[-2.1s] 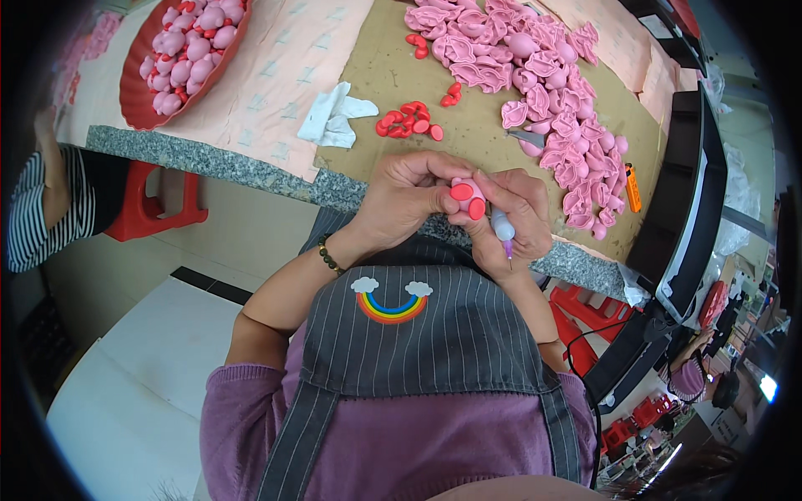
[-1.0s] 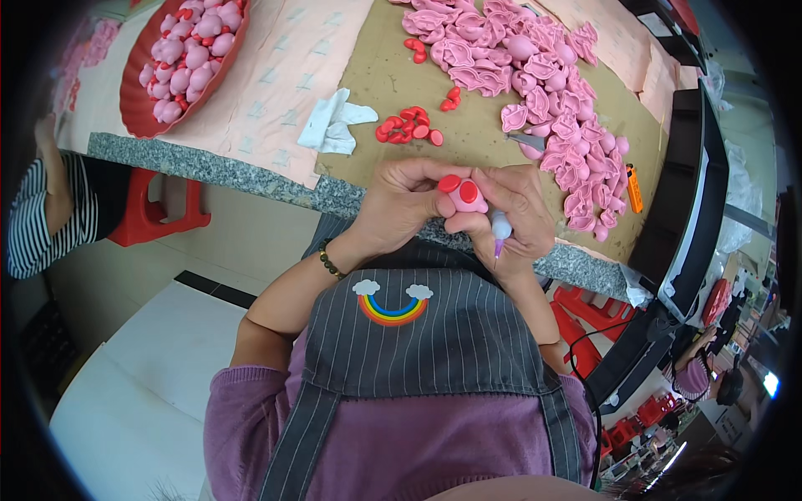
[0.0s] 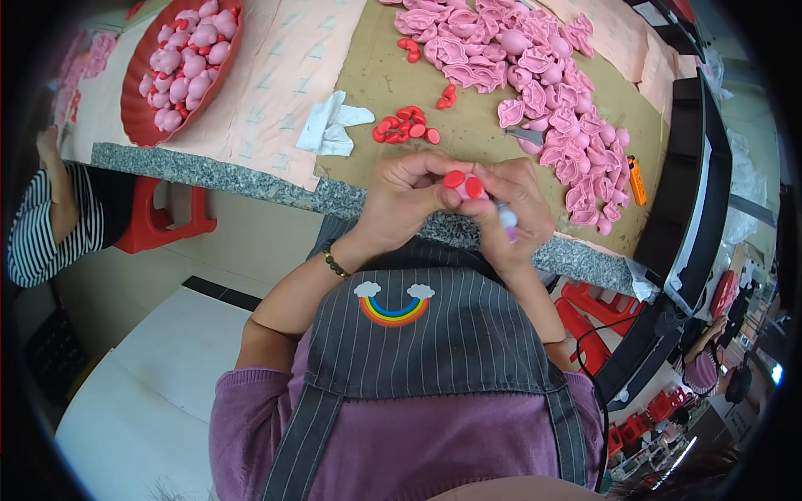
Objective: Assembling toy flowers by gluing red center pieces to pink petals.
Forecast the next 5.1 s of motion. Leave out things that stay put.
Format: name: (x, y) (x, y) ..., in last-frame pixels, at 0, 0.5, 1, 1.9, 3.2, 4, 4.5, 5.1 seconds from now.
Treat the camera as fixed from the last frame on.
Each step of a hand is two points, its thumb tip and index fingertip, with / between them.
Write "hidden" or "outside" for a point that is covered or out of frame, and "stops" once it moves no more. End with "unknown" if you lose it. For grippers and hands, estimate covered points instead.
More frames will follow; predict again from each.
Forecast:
pink toy with red feet: (464, 188) (478, 195) (484, 187) (470, 198) (299, 167) (442, 176) (463, 186) (460, 203)
glue bottle with purple nozzle: (506, 217) (514, 215) (520, 207) (509, 219) (344, 162) (530, 185) (535, 198) (508, 227)
white wiping cloth: (331, 125) (331, 125) (331, 125) (331, 125) (319, 136) (487, 171) (492, 153) (480, 152)
left hand: (457, 196)/(466, 171) (470, 207)/(476, 177) (474, 199)/(486, 174) (456, 199)/(462, 185) (318, 179)/(293, 149) (450, 194)/(447, 168) (458, 196)/(466, 172) (448, 203)/(459, 187)
right hand: (459, 204)/(479, 172) (465, 212)/(471, 172) (487, 189)/(492, 160) (461, 213)/(476, 185) (360, 136)/(321, 119) (493, 159)/(495, 151) (492, 183)/(508, 144) (460, 210)/(471, 188)

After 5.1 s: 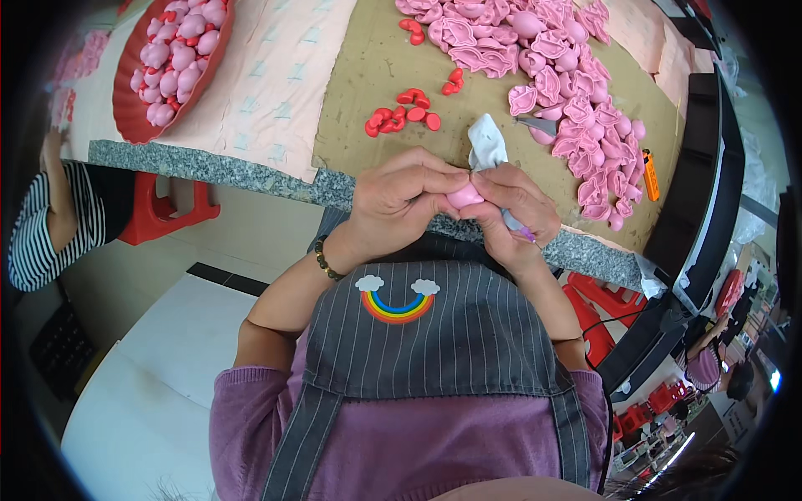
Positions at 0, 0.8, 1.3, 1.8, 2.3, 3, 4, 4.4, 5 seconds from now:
pink toy with red feet: (465, 195) (463, 193) (468, 182) (463, 188) (465, 186) (451, 175) hidden hidden hidden
glue bottle with purple nozzle: (515, 222) (512, 220) (549, 205) (522, 194) (541, 210) (525, 181) (513, 146) (507, 164) (526, 190)
white wiping cloth: (486, 143) (484, 143) (514, 137) (484, 162) (502, 135) (484, 108) (495, 187) (495, 187) hidden
pink hollow shell piece: hidden hidden hidden hidden hidden hidden outside (397, 8) (464, 142)
small red feet piece: hidden hidden hidden hidden hidden hidden hidden (504, 128) (489, 157)
left hand: (452, 195)/(463, 178) (454, 193)/(461, 178) (463, 192)/(464, 166) (468, 198)/(462, 174) (466, 202)/(463, 174) (442, 182)/(445, 158) (421, 4)/outside (399, 9)/outside (457, 149)/(463, 122)
right hand: (465, 202)/(476, 180) (466, 200)/(475, 181) (517, 184)/(521, 154) (488, 178)/(489, 162) (517, 179)/(526, 147) (482, 173)/(496, 161) (486, 127)/(481, 115) (512, 151)/(509, 141) (486, 176)/(494, 140)

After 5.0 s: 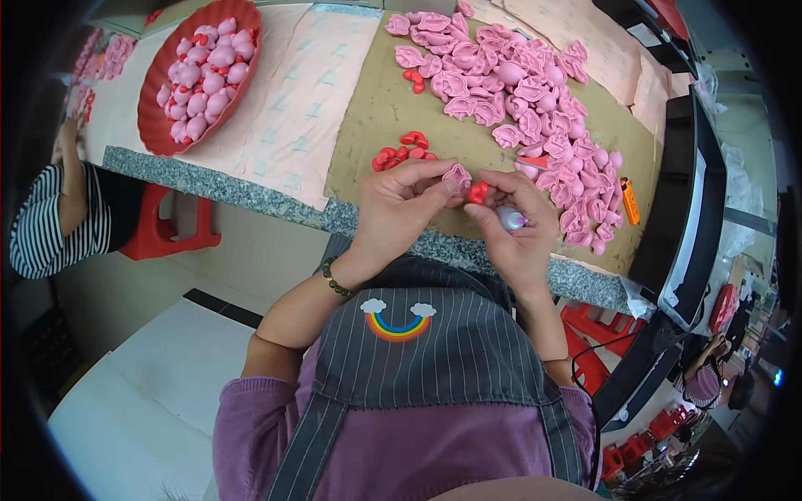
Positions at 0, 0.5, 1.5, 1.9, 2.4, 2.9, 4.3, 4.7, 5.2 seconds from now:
glue bottle with purple nozzle: (510, 219) (504, 224) (519, 216) (520, 227) (513, 226) (516, 227) (544, 229) (531, 225) (528, 228)
pink hollow shell piece: (456, 179) (461, 186) (478, 193) (480, 200) (479, 191) (475, 201) (468, 184) stops
small red feet piece: (477, 192) (472, 199) (462, 198) (461, 197) (462, 184) (456, 191) stops
left hand: (450, 185)/(456, 162) (455, 189)/(459, 172) (466, 208)/(471, 182) (465, 211)/(472, 184) (457, 198)/(467, 171) (462, 204)/(471, 163) (454, 197)/(464, 168) (455, 199)/(466, 175) unknown
right hand: (475, 208)/(482, 176) (469, 210)/(480, 181) (484, 199)/(482, 186) (485, 209)/(484, 195) (487, 202)/(482, 186) (476, 211)/(474, 187) (525, 234)/(550, 211) (511, 228)/(531, 210) (504, 232)/(530, 212)

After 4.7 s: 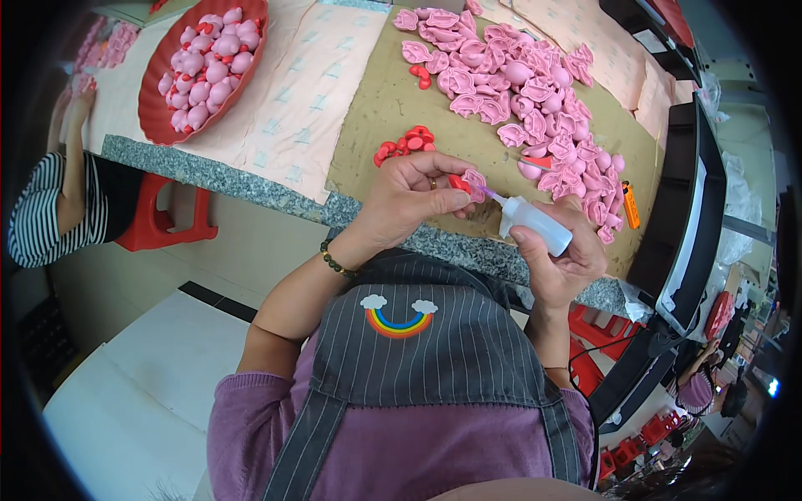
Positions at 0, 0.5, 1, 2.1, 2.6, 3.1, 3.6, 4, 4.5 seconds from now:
pink hollow shell piece: (474, 185) (474, 186) (473, 187) hidden (473, 186) (473, 185) (468, 177) (465, 171) (466, 170)

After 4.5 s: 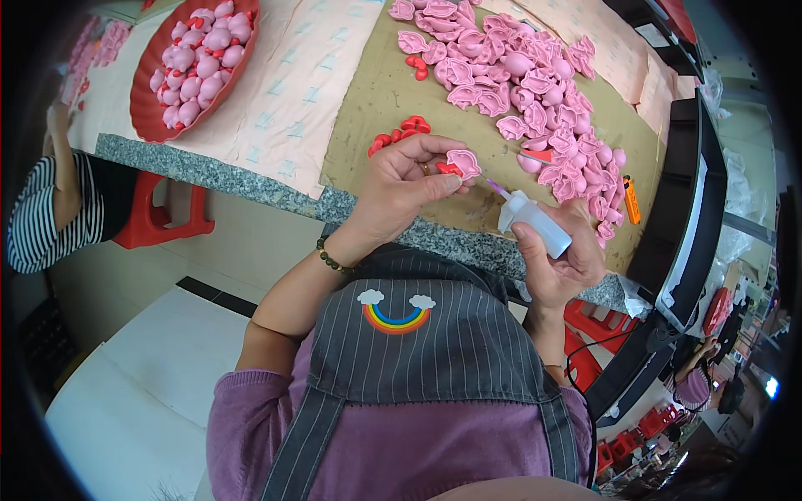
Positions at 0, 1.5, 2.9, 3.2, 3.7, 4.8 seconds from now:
small red feet piece: (450, 169) (450, 170) (449, 171) (450, 172) (454, 178) (459, 183)
left hand: (454, 178)/(463, 146) (455, 180)/(463, 146) (450, 177)/(463, 145) (451, 180)/(464, 147) (456, 191)/(467, 152) (461, 200)/(472, 157)

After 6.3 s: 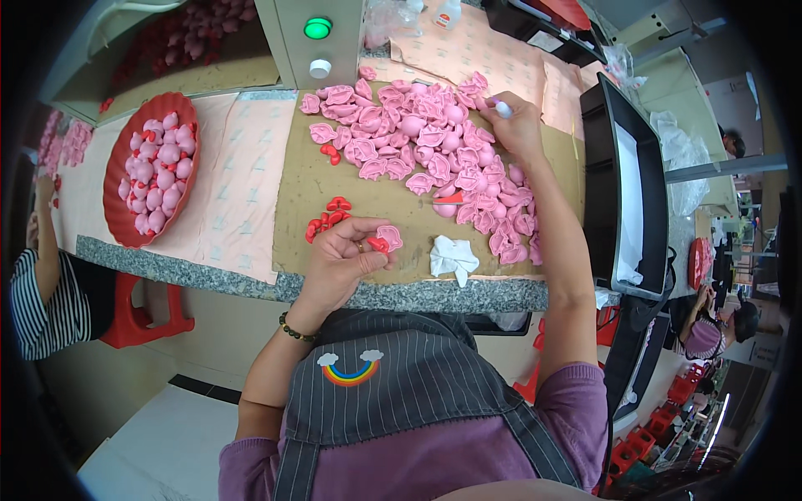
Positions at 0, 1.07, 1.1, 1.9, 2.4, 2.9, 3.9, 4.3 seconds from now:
glue bottle with purple nozzle: (503, 110) (463, 253) (465, 253) (460, 259) (458, 259) (456, 261) (439, 269) (443, 275)
pink hollow shell piece: (390, 237) (407, 237) (406, 237) (405, 239) (407, 240) (408, 241) (401, 255) (403, 254)
small red feet piece: (377, 244) (394, 240) (393, 240) (401, 248) (405, 250) (405, 251) (415, 262) (412, 259)
pink rounded shell piece: (480, 103) (429, 242) (430, 241) (420, 246) (419, 246) (418, 249) (415, 255) (416, 257)
left hand: (383, 256)/(385, 222) (393, 249)/(404, 221) (393, 249)/(404, 220) (399, 254)/(407, 228) (401, 255)/(409, 230) (404, 258)/(411, 232) (403, 265)/(405, 243) (402, 266)/(404, 248)
right hand: (484, 109)/(488, 101) (432, 254)/(434, 234) (433, 254)/(437, 233) (415, 263)/(431, 237) (414, 264)/(429, 240) (413, 266)/(426, 242) (399, 282)/(412, 240) (404, 283)/(414, 244)

